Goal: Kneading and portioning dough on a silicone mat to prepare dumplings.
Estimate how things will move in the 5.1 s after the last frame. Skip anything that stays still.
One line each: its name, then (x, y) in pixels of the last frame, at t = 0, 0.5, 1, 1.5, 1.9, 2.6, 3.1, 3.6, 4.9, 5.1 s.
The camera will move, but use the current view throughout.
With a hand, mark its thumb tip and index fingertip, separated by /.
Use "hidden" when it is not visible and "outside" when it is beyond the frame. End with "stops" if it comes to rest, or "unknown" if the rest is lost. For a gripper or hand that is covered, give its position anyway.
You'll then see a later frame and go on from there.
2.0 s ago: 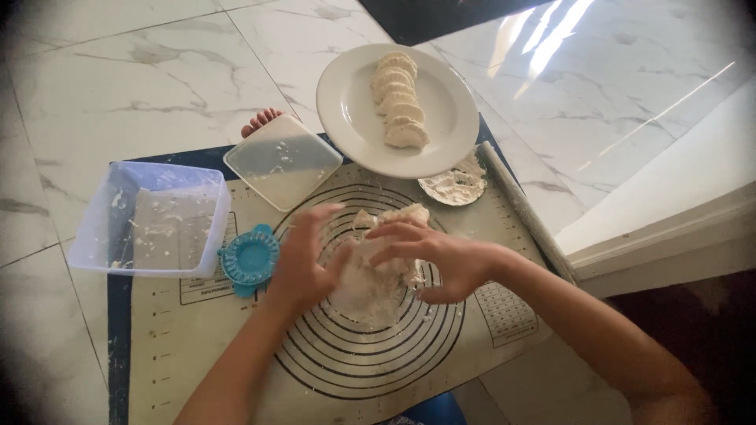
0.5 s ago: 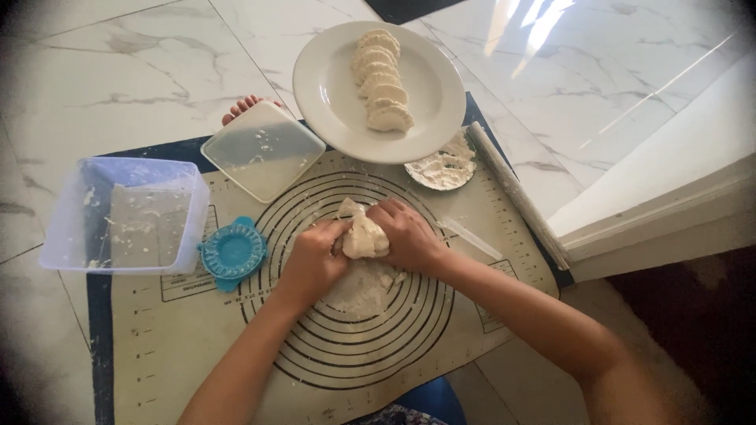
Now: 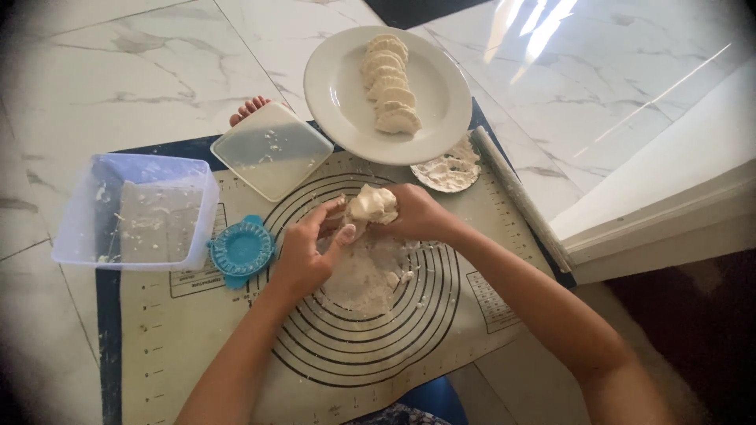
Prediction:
lump of white dough: (372, 207) (377, 195) (352, 222) (357, 238) (354, 228) (346, 223) (353, 243) (358, 241) (367, 249) (372, 238)
left hand: (356, 226)/(344, 200) (345, 219)/(343, 193) (365, 233)/(344, 188) (377, 271)/(338, 223) (348, 244)/(339, 219) (345, 223)/(330, 216) (339, 213)/(336, 245) (292, 200)/(309, 199) (358, 237)/(341, 196) (380, 259)/(359, 204)
right hand: (367, 232)/(378, 210) (380, 225)/(373, 185) (383, 271)/(364, 222) (369, 272)/(349, 206) (354, 250)/(349, 212) (353, 235)/(354, 212) (379, 282)/(361, 244) (327, 294)/(310, 240) (375, 231)/(358, 217) (407, 220)/(389, 215)

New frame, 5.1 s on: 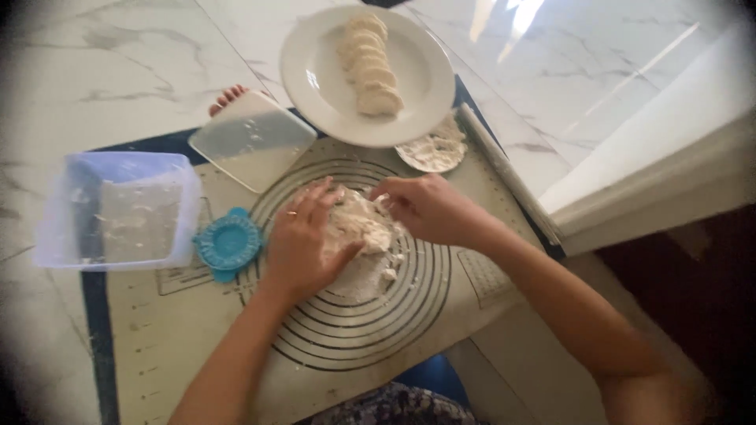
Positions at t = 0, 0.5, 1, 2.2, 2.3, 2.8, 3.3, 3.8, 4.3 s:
lump of white dough: (358, 227) (361, 226) (357, 222) (353, 241) stops
left hand: (368, 247)/(344, 193) (359, 247)/(363, 212) (347, 233)/(350, 210) (383, 178)/(362, 175) (387, 176)/(368, 180) (387, 159)/(378, 143) (379, 160)/(372, 143) (362, 161)/(359, 143) (355, 160)/(354, 143)
right hand: (392, 207)/(375, 202) (392, 213)/(375, 204) (402, 229)/(395, 219) (461, 114)/(460, 114) (458, 118)/(462, 116) (448, 123)/(454, 127) (458, 116)/(461, 122) (464, 109)/(462, 106) (457, 106)/(458, 107)

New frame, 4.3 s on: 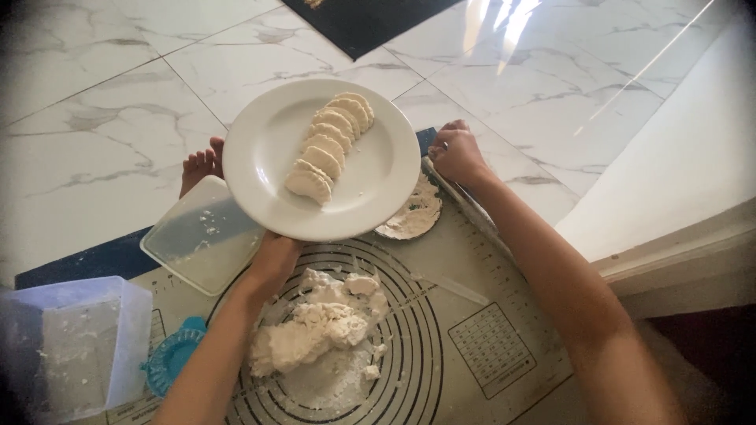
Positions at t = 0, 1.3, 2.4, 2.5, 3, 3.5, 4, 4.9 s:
white plate of dumplings: (321, 159) (319, 186) stops
translucent square lid: (203, 235) (203, 235) (234, 223) (215, 225) (197, 238) (235, 226) (94, 234) outside
lavender plastic container: (71, 348) (71, 348) (71, 348) (71, 348) (46, 381) (29, 375) stops
silicone baking mat: (319, 352) (333, 360) (333, 360) (333, 360) (333, 360) (333, 360) (333, 360) (336, 352)
left hand: (318, 235)/(318, 212) (100, 346)/(97, 318) (15, 329)/(40, 323) (10, 323)/(34, 309) outside/(34, 282) outside/(23, 283) outside/(15, 297) outside/(41, 282)
right hand: (432, 152)/(433, 153) (444, 132)/(447, 116) (180, 285)/(177, 266) (168, 290)/(164, 272) (177, 288)/(171, 277) (204, 229)/(218, 184) (85, 207)/(99, 199) (176, 271)/(171, 254)

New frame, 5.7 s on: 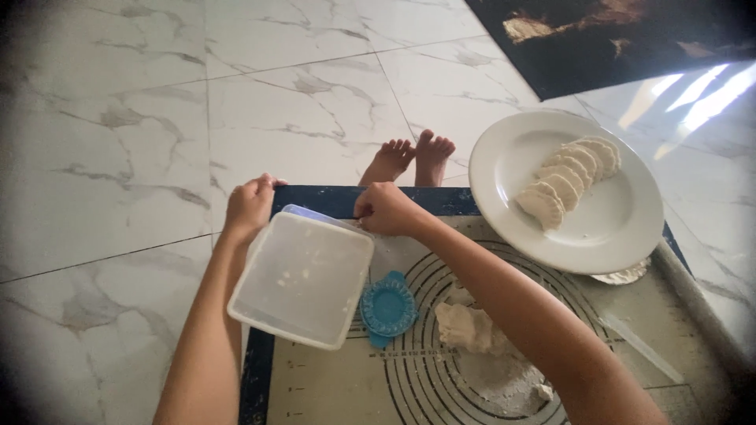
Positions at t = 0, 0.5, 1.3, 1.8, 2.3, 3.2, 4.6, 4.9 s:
lump of white dough: (471, 328) (471, 328) (471, 328) (482, 313) (476, 299) (473, 278) (511, 304) (509, 308)
silicone baking mat: (487, 349) (477, 339) (483, 333) stops
left hand: (271, 176)/(284, 187) (272, 184)/(284, 192) (179, 304)/(167, 255) (482, 348)/(471, 271) (478, 326)/(469, 281) (479, 293)/(463, 269) (484, 321)/(495, 295) (484, 312)/(491, 291)
right hand: (364, 223)/(358, 220) (359, 208)/(354, 205) (442, 274)/(420, 240) (499, 360)/(486, 266) (483, 329)/(482, 274) (519, 287)/(507, 259) (565, 244)/(562, 237) (575, 233)/(570, 230)

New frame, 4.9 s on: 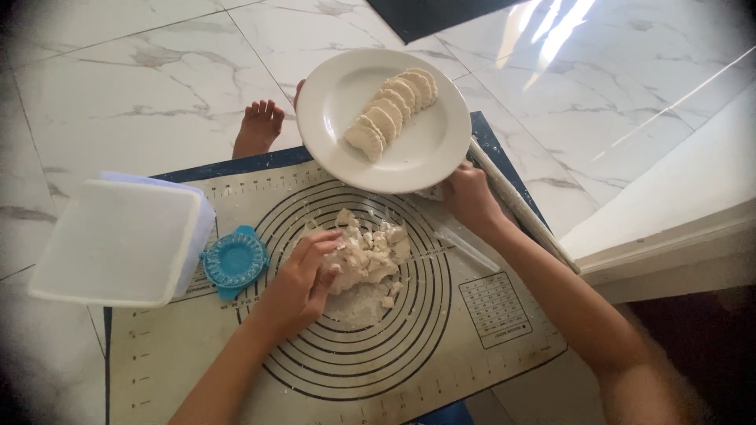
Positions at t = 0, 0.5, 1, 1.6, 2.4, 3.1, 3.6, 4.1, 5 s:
lump of white dough: (360, 259) (357, 261) (343, 266) (343, 269) (337, 241) (351, 250) (366, 249) (358, 240) (353, 261)
white plastic knife: (468, 249) (468, 249) (468, 249) (468, 249) (468, 249) (468, 249) hidden hidden (375, 230)
left hand: (338, 266)/(345, 246) (337, 262)/(340, 238) (330, 272)/(332, 243) (335, 288)/(321, 255) (330, 247)/(314, 233) (347, 260)/(329, 226) (352, 289)/(355, 226) (348, 264)/(334, 232) (348, 257)/(336, 237)
right hand: (439, 179)/(436, 178) (418, 218)/(393, 218) (371, 253)/(345, 249) (354, 287)/(337, 255) (346, 251)/(341, 228) (374, 245)/(356, 226) (421, 243)/(417, 222) (441, 231)/(447, 218) (361, 222)/(345, 208)

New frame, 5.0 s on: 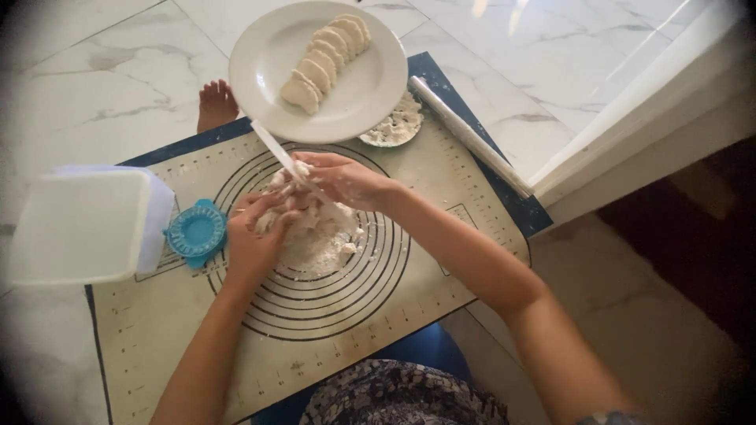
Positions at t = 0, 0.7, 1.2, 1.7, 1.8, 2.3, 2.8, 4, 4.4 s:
lump of white dough: (302, 215) (295, 212) (286, 211) (305, 210) (305, 210) (305, 210) (305, 210) (300, 215) (313, 201)
white plastic knife: (298, 172) (286, 174) (300, 169) (300, 171) (299, 168) (291, 155) (287, 157) (276, 176) (374, 170)
left hand: (298, 212)/(285, 196) (301, 223)/(296, 219) (295, 220)/(294, 216) (287, 214)/(297, 207) (290, 214)/(298, 200) (287, 203)/(285, 192) (277, 196)/(263, 181) (304, 237)/(287, 201) (306, 229)/(293, 196)
right hand: (300, 174)/(283, 165) (305, 183)/(285, 167) (309, 170)/(291, 166) (320, 177)/(303, 174) (319, 175)/(306, 176) (303, 164)/(287, 160) (293, 174)/(283, 172) (309, 183)/(290, 170) (396, 181)/(393, 183)

